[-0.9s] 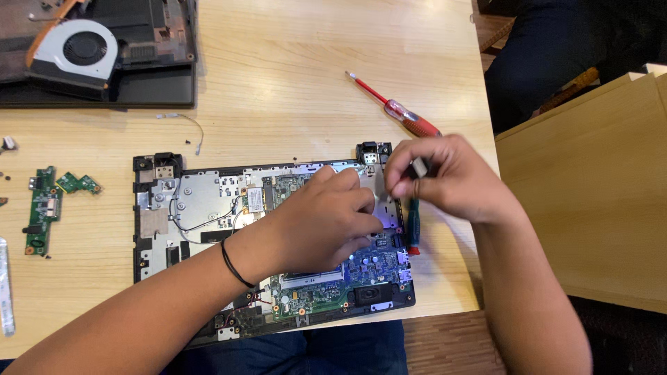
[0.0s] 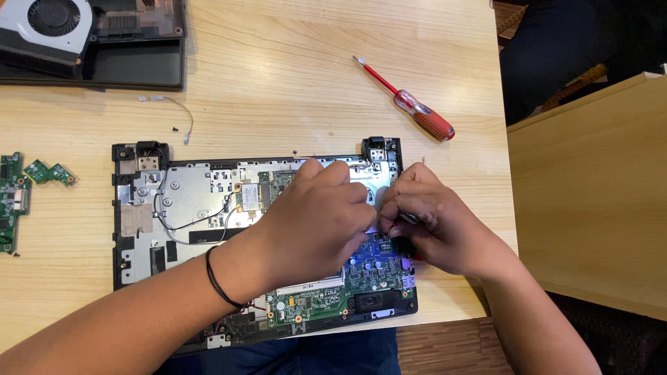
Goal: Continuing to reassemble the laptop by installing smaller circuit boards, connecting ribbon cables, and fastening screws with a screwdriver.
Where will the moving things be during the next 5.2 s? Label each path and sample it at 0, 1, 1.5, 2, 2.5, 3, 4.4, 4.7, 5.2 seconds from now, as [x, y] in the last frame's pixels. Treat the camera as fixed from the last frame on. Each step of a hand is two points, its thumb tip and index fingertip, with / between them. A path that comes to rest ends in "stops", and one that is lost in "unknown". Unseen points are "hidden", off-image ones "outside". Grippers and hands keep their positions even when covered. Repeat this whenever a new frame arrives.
black coin-cell CMOS battery with wire lead: [409, 218] [398, 187] [383, 200] [379, 204] [373, 204] [402, 182] [424, 205] [426, 256] [414, 276]
left hand: [360, 232]/[362, 229] [387, 224]/[366, 228] [371, 226]/[357, 222] [365, 226]/[352, 222] [364, 237]/[353, 232] [363, 236]/[367, 229] [396, 223]/[389, 222] [387, 235]/[391, 239] [388, 239]/[379, 246]
right hand: [379, 231]/[389, 232] [392, 218]/[398, 223] [386, 226]/[397, 231] [385, 223]/[391, 235] [387, 222]/[387, 233] [404, 211]/[407, 214] [428, 209]/[414, 189] [417, 270]/[412, 251] [391, 257]/[396, 253]

